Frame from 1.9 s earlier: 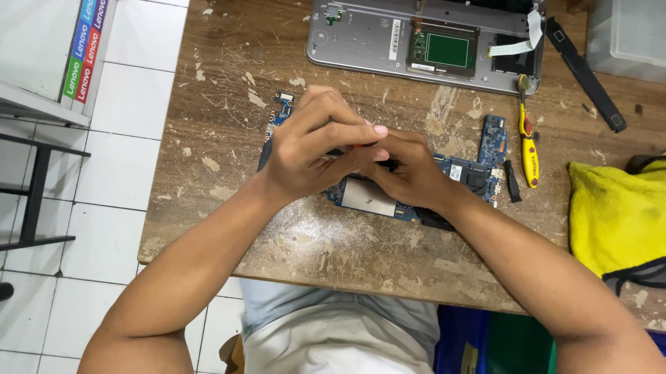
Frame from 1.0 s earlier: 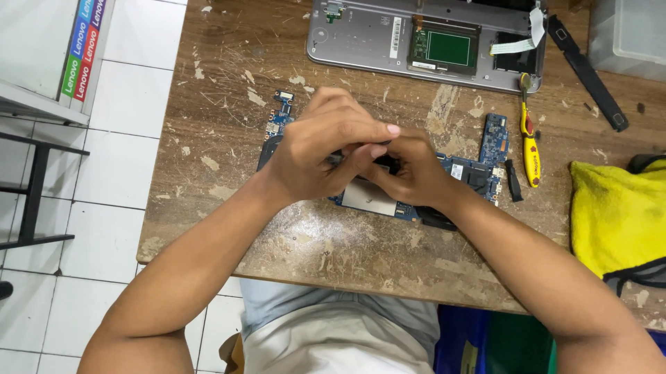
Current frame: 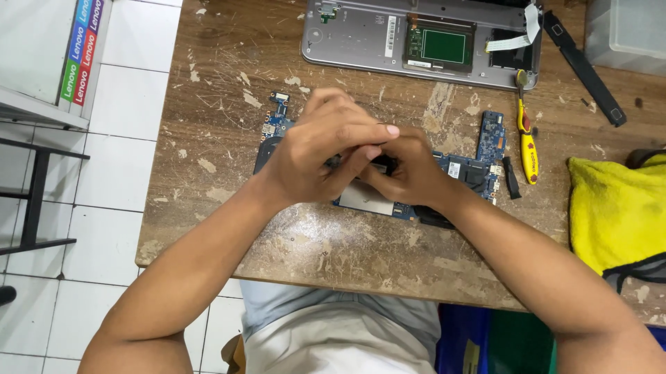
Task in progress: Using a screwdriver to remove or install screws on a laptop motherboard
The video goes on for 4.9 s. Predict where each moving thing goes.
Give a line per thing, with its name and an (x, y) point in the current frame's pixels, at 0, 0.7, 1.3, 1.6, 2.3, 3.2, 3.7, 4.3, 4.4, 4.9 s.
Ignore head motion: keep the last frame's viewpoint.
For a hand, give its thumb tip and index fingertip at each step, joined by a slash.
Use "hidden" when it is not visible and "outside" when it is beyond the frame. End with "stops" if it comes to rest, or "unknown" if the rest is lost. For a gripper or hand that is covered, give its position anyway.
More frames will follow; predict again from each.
orange and black screwdriver: (366, 146) (368, 140) (365, 137) (364, 135) (364, 138) (367, 147) (360, 158) (357, 160) (358, 154) (356, 141)
left hand: (380, 152)/(396, 137) (388, 158)/(393, 122) (378, 143)/(391, 118) (378, 143)/(389, 118) (377, 144)/(392, 123) (383, 148)/(391, 143) (393, 154)/(391, 148) (391, 168)/(388, 154) (384, 153)/(385, 146) (381, 144)/(378, 129)

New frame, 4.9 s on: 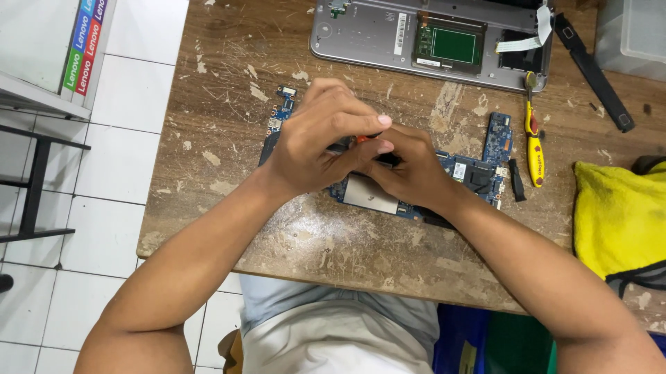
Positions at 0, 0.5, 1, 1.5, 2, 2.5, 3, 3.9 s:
orange and black screwdriver: (362, 139) (364, 139) (367, 150) (368, 150) (370, 148) (376, 148) (372, 141) (372, 147)
left hand: (388, 143)/(385, 127) (384, 140)/(391, 133) (391, 154)/(390, 141) (390, 157)/(393, 139) (387, 155)/(392, 135) (396, 146)/(397, 134) (387, 141)/(401, 126) (390, 146)/(402, 133)
right hand: (357, 156)/(367, 157) (359, 156)/(359, 146) (357, 153)/(358, 146) (361, 157)/(359, 148) (364, 154)/(362, 145) (361, 146)/(371, 153) (360, 153)/(362, 147) (367, 151)/(367, 155)

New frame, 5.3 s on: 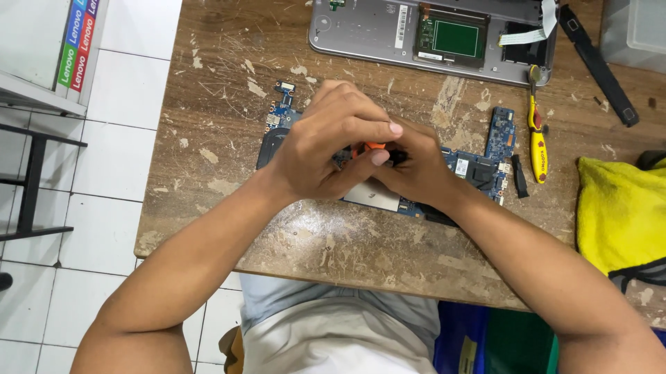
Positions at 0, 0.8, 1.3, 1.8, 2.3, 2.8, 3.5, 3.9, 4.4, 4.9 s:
orange and black screwdriver: (374, 146) (410, 109) (487, 104) (450, 118) (439, 121) (430, 132) (440, 124) (439, 131) (435, 133) (434, 135)
left hand: (386, 152)/(396, 136) (382, 141)/(399, 97) (388, 154)/(402, 119) (389, 163)/(394, 144) (388, 166)/(392, 149) (385, 165)/(385, 152) (380, 169)/(392, 134) (382, 169)/(387, 147) (384, 169)/(387, 157) (382, 171)/(387, 151)
right hand: (362, 155)/(367, 142) (371, 146)/(385, 124) (445, 131)/(554, 54) (417, 142)/(483, 87) (409, 145)/(466, 94) (406, 150)/(446, 103) (414, 145)/(478, 88) (414, 148)/(471, 98) (411, 150)/(462, 103) (410, 150)/(460, 106)

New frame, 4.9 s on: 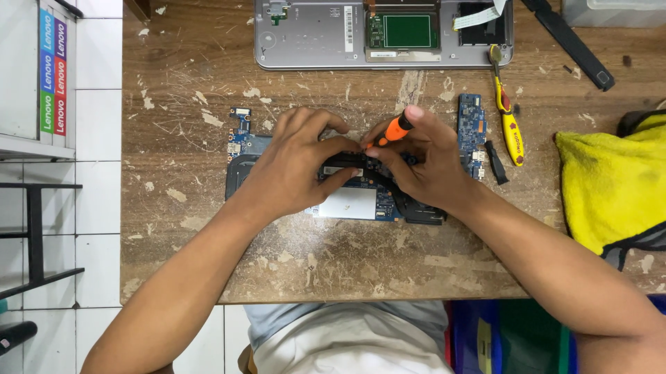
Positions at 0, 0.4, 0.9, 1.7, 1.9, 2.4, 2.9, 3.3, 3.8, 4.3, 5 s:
orange and black screwdriver: (390, 133) (389, 135) (384, 138) (392, 134) (392, 135) (386, 140) (378, 147) (376, 149) (380, 142) (411, 127) (396, 152)
left hand: (351, 174)/(352, 153) (352, 173)/(351, 154) (353, 175)/(353, 159) (376, 180)/(362, 147) (382, 178)/(367, 142) (381, 162)/(370, 143) (375, 163)/(368, 144) (373, 164)/(368, 145) (375, 166)/(364, 143) (373, 173)/(362, 148) (322, 167)/(344, 137)
right hand: (372, 150)/(407, 100) (371, 149)/(404, 102) (362, 156)/(392, 115) (382, 153)/(416, 109) (384, 154)/(417, 111) (370, 157)/(396, 117) (364, 159)/(378, 132) (364, 159)/(374, 133) (364, 160)/(383, 121) (388, 145)/(445, 92) (380, 168)/(416, 124)

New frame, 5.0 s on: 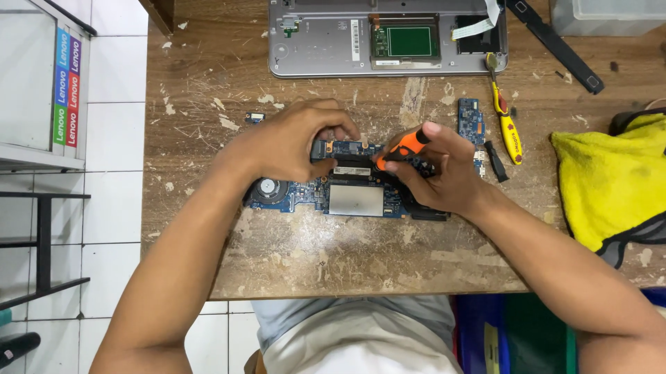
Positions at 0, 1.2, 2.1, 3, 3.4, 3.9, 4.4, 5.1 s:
orange and black screwdriver: (404, 149) (391, 139) (374, 149) (379, 143) (374, 143) stops
blue laptop motherboard: (363, 176) (392, 178) stops
left hand: (334, 165)/(354, 138) (361, 196)/(360, 152) (358, 194)/(360, 156) (360, 183)/(356, 156) stops
right hand: (389, 165)/(423, 121) (381, 159)/(410, 121) (369, 164)/(372, 135) (376, 160)/(387, 129) (359, 160)/(366, 120) (364, 164)/(361, 132) (370, 159)/(369, 124) (371, 162)/(372, 131)

